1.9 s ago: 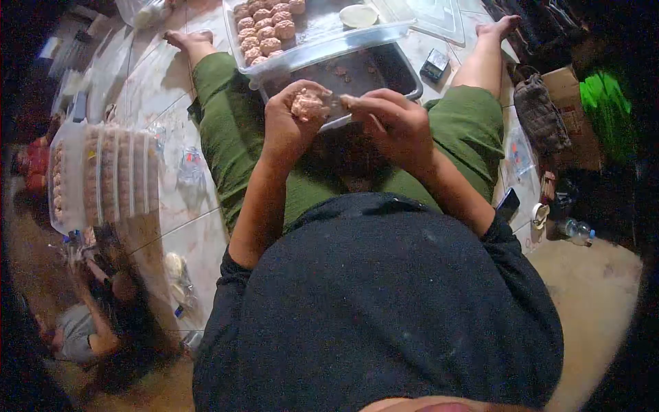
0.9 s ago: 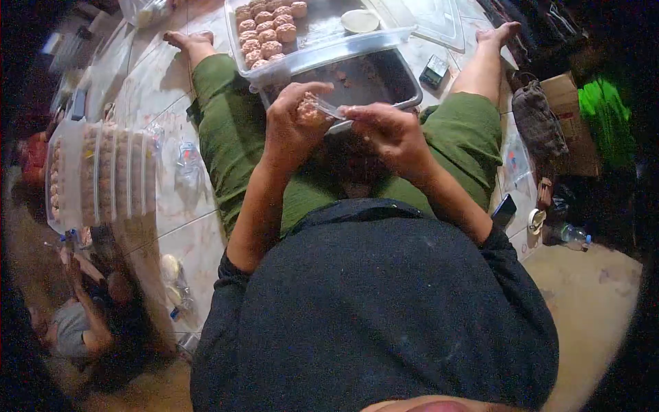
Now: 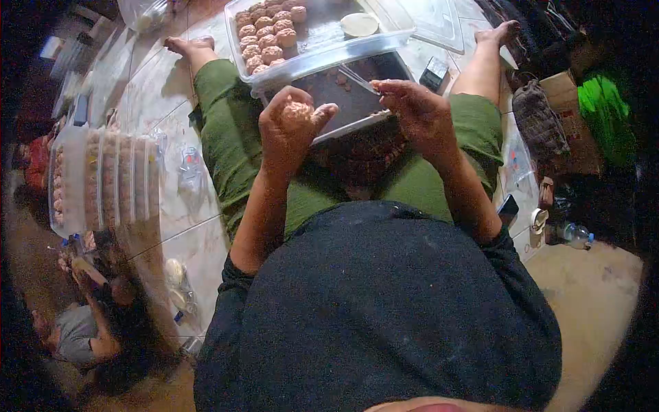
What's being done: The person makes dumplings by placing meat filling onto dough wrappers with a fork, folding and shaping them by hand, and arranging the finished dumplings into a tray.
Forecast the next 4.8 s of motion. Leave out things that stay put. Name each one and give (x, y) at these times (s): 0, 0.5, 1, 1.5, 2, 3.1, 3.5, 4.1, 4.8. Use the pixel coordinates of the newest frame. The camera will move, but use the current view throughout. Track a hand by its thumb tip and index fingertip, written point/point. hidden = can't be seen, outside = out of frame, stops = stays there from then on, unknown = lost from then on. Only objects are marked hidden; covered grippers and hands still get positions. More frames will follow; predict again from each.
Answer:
metal fork: (367, 84) (335, 108) (331, 112) (329, 106) (336, 83) hidden hidden hidden hidden
open-topped meat dumpling: (297, 112) (309, 117) (309, 120) (301, 114) (289, 110) (318, 8) (313, 10) stops
round dough wrapper for a meat dumpling: hidden hidden hidden hidden hidden hidden hidden (358, 26) outside
left hand: (338, 122)/(308, 96) (331, 118)/(320, 100) (327, 119)/(310, 96) (319, 115)/(304, 89) (311, 109)/(272, 70) (285, 116)/(293, 96) (291, 118)/(300, 94) (292, 116)/(296, 108) (288, 104)/(298, 88)
right hand: (390, 97)/(380, 84) (361, 122)/(347, 106) (362, 110)/(353, 103) (349, 112)/(340, 105) (354, 91)/(344, 80) (312, 12)/outside (315, 10)/outside (360, 18)/(358, 15) outside

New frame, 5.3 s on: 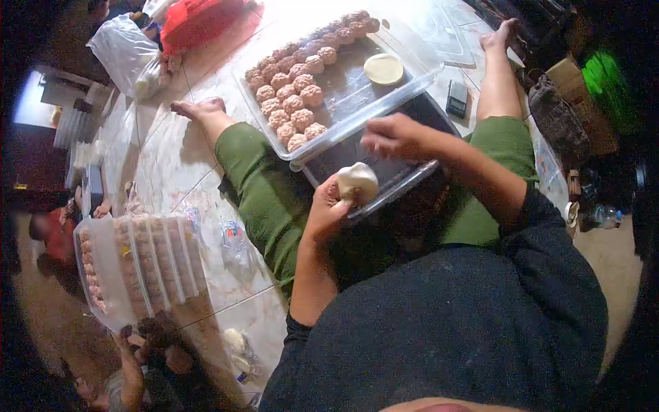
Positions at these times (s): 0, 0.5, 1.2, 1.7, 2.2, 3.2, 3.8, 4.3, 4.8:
metal fork: hidden hidden hidden hidden hidden (380, 164) (376, 160) (343, 173) (355, 179)
round dough wrapper for a meat dumpling: (356, 182) (288, 178) (278, 180) (283, 178) (283, 176) (349, 181) (332, 184) (337, 188) (283, 191)
left hand: (361, 195)/(359, 170) (284, 177)/(279, 170) (273, 184)/(266, 172) (277, 181)/(275, 165) (271, 177)/(270, 164) (316, 180)/(335, 159) (272, 199)/(318, 155) (266, 204)/(324, 158) (228, 220)/(269, 171)
right hand: (369, 147)/(371, 143) (381, 147)/(376, 143) (377, 150)/(380, 146) (379, 120)/(376, 115) (370, 133)/(365, 125) (403, 169)/(383, 151) (411, 164)/(390, 153) (370, 174)/(355, 167) (374, 165)/(368, 165)

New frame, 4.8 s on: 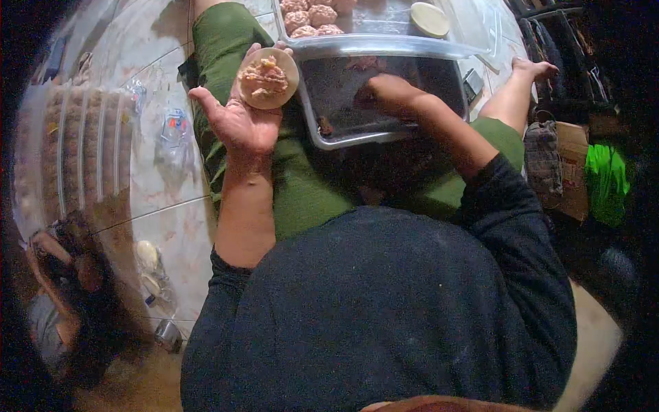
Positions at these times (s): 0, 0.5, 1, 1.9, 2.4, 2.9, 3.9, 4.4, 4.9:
metal fork: (362, 99) (366, 111) (411, 133) (424, 137) hidden hidden (357, 118) (422, 125) (463, 131)
round dough wrapper for a meat dumpling: (268, 78) (269, 81) (372, 115) (394, 110) (323, 93) (316, 90) (288, 95) (396, 113) (412, 123)
left hand: (184, 92)/(259, 51) (200, 85)/(262, 57) (352, 100)/(364, 68) (313, 80)/(388, 71) (264, 77)/(322, 70) (270, 68)/(318, 65) (240, 83)/(281, 69) (404, 102)/(393, 69) (395, 101)/(411, 80)
right hand: (369, 99)/(361, 97) (388, 114)/(378, 109) (444, 150)/(433, 138) (447, 149)/(441, 137) (468, 109)/(470, 103) (435, 95)/(435, 95) (373, 117)/(367, 114) (444, 141)/(435, 128) (477, 143)/(472, 133)

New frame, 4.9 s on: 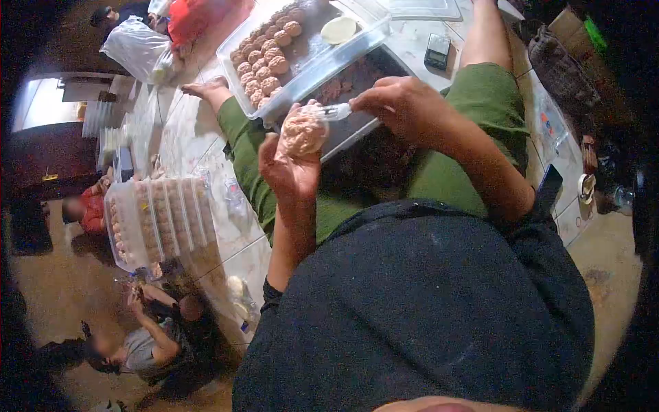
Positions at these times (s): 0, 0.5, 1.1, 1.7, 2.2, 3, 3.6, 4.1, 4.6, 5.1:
metal fork: (344, 109) (331, 106) (346, 96) (344, 75) (337, 122) (314, 128) (309, 131) (315, 124) (306, 120) (305, 129)
round dough wrapper for a meat dumpling: (304, 131) (309, 134) (297, 133) (326, 121) (288, 141) (258, 146) (276, 150) (262, 140) (256, 152) (274, 139)
left hand: (264, 133)/(295, 105) (274, 127)/(295, 107) (235, 142)/(287, 108) (315, 153)/(287, 99) (322, 137)/(263, 94) (289, 128)/(244, 118) (306, 136)/(226, 111) (312, 122)/(228, 106) (289, 133)/(202, 123) (310, 140)/(259, 112)
right hand: (370, 107)/(357, 104) (353, 112)/(347, 105) (361, 102)/(355, 89) (343, 98)/(335, 105) (342, 134)/(325, 126) (318, 146)/(311, 142) (307, 141)/(313, 144) (319, 146)/(313, 135) (309, 133)/(312, 129) (312, 139)/(304, 132)

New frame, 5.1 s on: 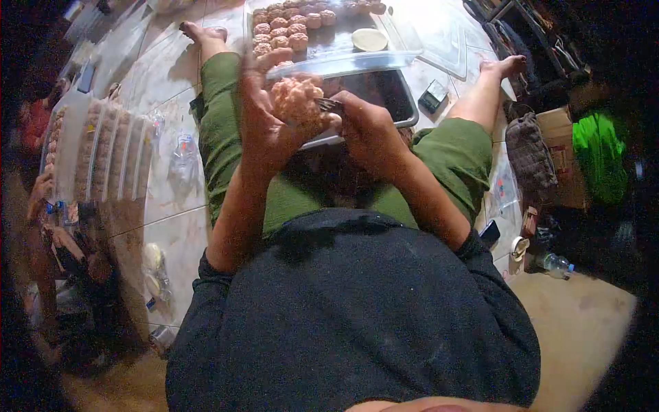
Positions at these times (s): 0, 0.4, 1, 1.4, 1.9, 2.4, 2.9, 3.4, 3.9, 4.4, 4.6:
metal fork: (334, 105) (327, 105) (361, 95) (325, 111) (334, 109) (390, 74) (416, 98) (334, 115) (365, 103) (327, 117) (341, 113)
round dough wrapper for a meat dumpling: (298, 100) (305, 104) (304, 99) (294, 113) (304, 114) (296, 105) (296, 115) (302, 116) (310, 109) (306, 115) (299, 112)
left hand: (331, 118)/(298, 67) (333, 108)/(325, 93) (334, 117)/(286, 63) (323, 117)/(313, 95) (327, 115)/(307, 106) (322, 121)/(264, 67) (332, 126)/(319, 98) (334, 123)/(322, 115) (330, 116)/(261, 65) (331, 128)/(322, 109) (325, 122)/(313, 105)
right hand: (335, 118)/(331, 108) (348, 112)/(344, 93) (377, 105)/(369, 95) (343, 120)/(339, 106) (360, 115)/(354, 104) (400, 88)/(397, 68) (432, 114)/(426, 103) (364, 126)/(351, 115) (377, 127)/(370, 102) (353, 132)/(340, 121) (371, 126)/(358, 110)

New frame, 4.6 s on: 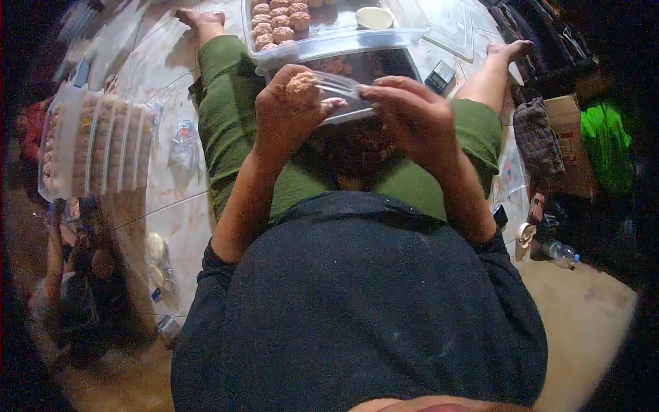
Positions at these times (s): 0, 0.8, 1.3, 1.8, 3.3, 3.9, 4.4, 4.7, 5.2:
metal fork: (349, 89) (406, 61) (427, 94) (352, 97) (375, 90) (345, 94) (356, 89) (398, 50) (424, 106)
round dough wrapper for a meat dumpling: (303, 89) (305, 86) (307, 97) (313, 96) (322, 97) (316, 93) (322, 93) (317, 93) (316, 103)
left hand: (331, 99)/(318, 81) (328, 98)/(293, 50) (343, 106)/(327, 91) (342, 105)/(329, 91) (357, 107)/(342, 93) (342, 100)/(329, 88) (344, 100)/(329, 94) (340, 105)/(333, 89) (347, 100)/(341, 91)
right hand: (381, 102)/(368, 85) (423, 76)/(418, 57) (449, 106)/(439, 95) (383, 105)/(371, 89) (402, 97)/(394, 82) (373, 105)/(361, 87) (381, 96)/(373, 83) (419, 75)/(414, 59) (439, 119)/(432, 110)

